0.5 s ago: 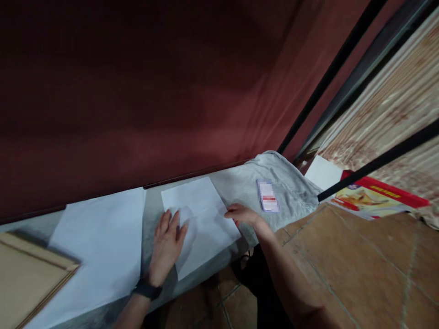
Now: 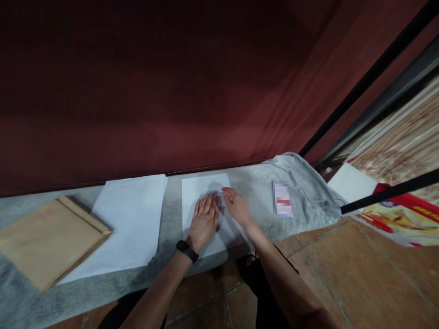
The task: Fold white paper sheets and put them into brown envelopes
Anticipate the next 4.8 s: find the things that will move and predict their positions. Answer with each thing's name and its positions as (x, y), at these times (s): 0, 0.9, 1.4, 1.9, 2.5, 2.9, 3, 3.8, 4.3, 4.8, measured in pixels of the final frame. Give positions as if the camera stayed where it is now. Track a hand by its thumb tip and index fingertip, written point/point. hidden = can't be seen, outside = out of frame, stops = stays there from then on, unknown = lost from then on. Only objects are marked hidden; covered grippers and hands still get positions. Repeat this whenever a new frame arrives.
left hand: (215, 213)/(215, 200) (206, 224)/(208, 207) (200, 218)/(195, 204) (201, 188)/(198, 179) (177, 252)/(195, 231) (178, 255)/(198, 243) (179, 254)/(199, 243) (169, 251)/(195, 238) (179, 240)/(187, 225) (190, 220)/(188, 226)
right hand: (224, 195)/(221, 192) (207, 222)/(207, 207) (230, 205)/(233, 194) (212, 184)/(214, 175) (242, 216)/(231, 205) (247, 226)/(232, 219) (247, 227)/(231, 220) (244, 230)/(231, 224) (241, 217)/(237, 216) unknown

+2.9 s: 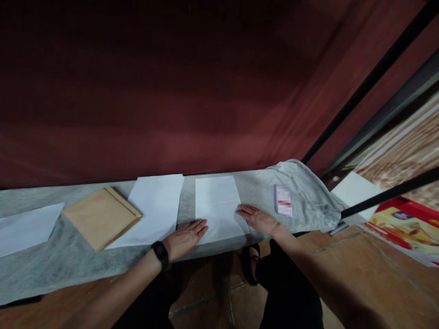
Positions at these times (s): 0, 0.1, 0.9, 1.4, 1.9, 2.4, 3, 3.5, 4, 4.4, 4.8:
white paper sheet: (220, 207) (220, 207) (219, 208) (219, 201) (224, 201) (221, 170) (217, 202) stops
left hand: (192, 237)/(208, 231) (192, 237)/(208, 231) (185, 234)/(205, 226) (194, 224)/(200, 214) (203, 210)/(200, 215) (198, 183)/(196, 185) (200, 216)/(201, 217) (198, 208)/(194, 199) (197, 209)/(193, 197) (213, 205)/(215, 192) (210, 203)/(206, 192)
right hand: (250, 220)/(237, 213) (250, 221)/(237, 214) (247, 223)/(236, 217) (244, 210)/(241, 210) unknown

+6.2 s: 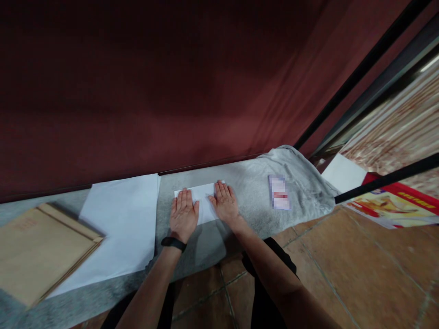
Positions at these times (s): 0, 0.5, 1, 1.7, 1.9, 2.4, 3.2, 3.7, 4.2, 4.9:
left hand: (197, 204)/(190, 191) (194, 204)/(184, 192) (191, 206)/(179, 194) (198, 203)/(195, 190) (195, 204)/(187, 191) (188, 205)/(179, 195) (181, 204)/(177, 205) unknown
right hand: (210, 198)/(215, 184) (221, 197)/(228, 184) (209, 210)/(215, 193) (203, 198)/(207, 186) (210, 197)/(217, 184) (212, 209)/(218, 192) (198, 226)/(202, 204) (198, 226)/(202, 204) (209, 210)/(206, 192) (228, 201)/(228, 196)

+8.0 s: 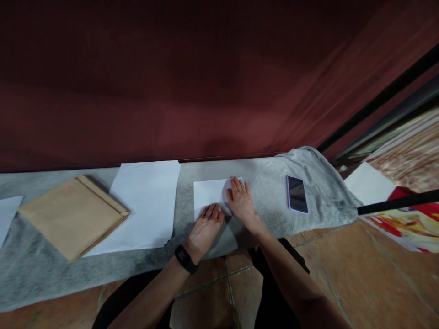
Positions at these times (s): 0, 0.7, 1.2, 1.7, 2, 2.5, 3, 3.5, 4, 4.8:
left hand: (215, 220)/(223, 214) (224, 211)/(221, 200) (223, 197)/(222, 184) (217, 196)/(209, 183) (212, 200)/(203, 186) (220, 215)/(221, 198) (213, 215)/(207, 197) (218, 207)/(213, 192) (223, 202)/(223, 187) (210, 199)/(204, 185)
right hand: (228, 192)/(229, 181) (227, 193)/(232, 181) (226, 192)/(224, 182) (231, 193)/(236, 181) (239, 195)/(244, 182) (219, 214)/(222, 197) (234, 212)/(239, 195) (234, 201)/(236, 188) (223, 193)/(223, 183) (236, 195)/(242, 182)

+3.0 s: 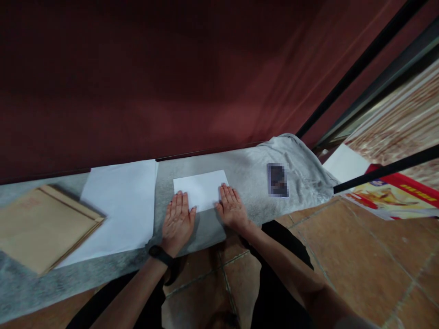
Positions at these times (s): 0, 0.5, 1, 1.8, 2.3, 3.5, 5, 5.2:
left hand: (194, 210)/(187, 194) (199, 202)/(193, 188) (205, 196)/(204, 181) (191, 195)/(184, 182) (203, 198)/(202, 183) (200, 196)/(197, 181) (202, 206)/(200, 191) (202, 208)/(199, 193)
right hand: (216, 205)/(221, 188) (215, 194)/(217, 181) (204, 188)/(205, 178) (218, 188)/(224, 175) (208, 194)/(208, 182) (207, 195)/(206, 182) (217, 189)/(222, 176) (217, 189)/(221, 176)

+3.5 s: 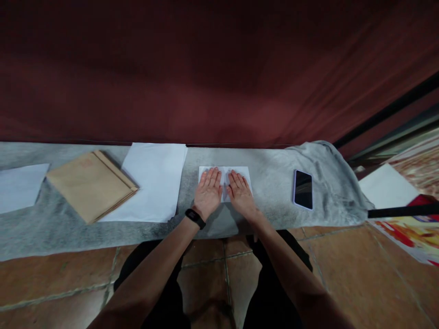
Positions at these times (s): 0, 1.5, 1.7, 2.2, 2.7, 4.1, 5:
left hand: (222, 187)/(221, 172) (222, 197)/(222, 182) (222, 199)/(221, 184) (219, 196)/(215, 181) (220, 188)/(219, 175) (228, 188)/(228, 175) (215, 184)/(206, 169)
right hand: (229, 187)/(229, 175) (238, 184)/(245, 172) (239, 184)/(244, 172) (237, 186)/(241, 175) (224, 183)/(225, 172) (228, 183)/(228, 172) (241, 182)/(248, 170)

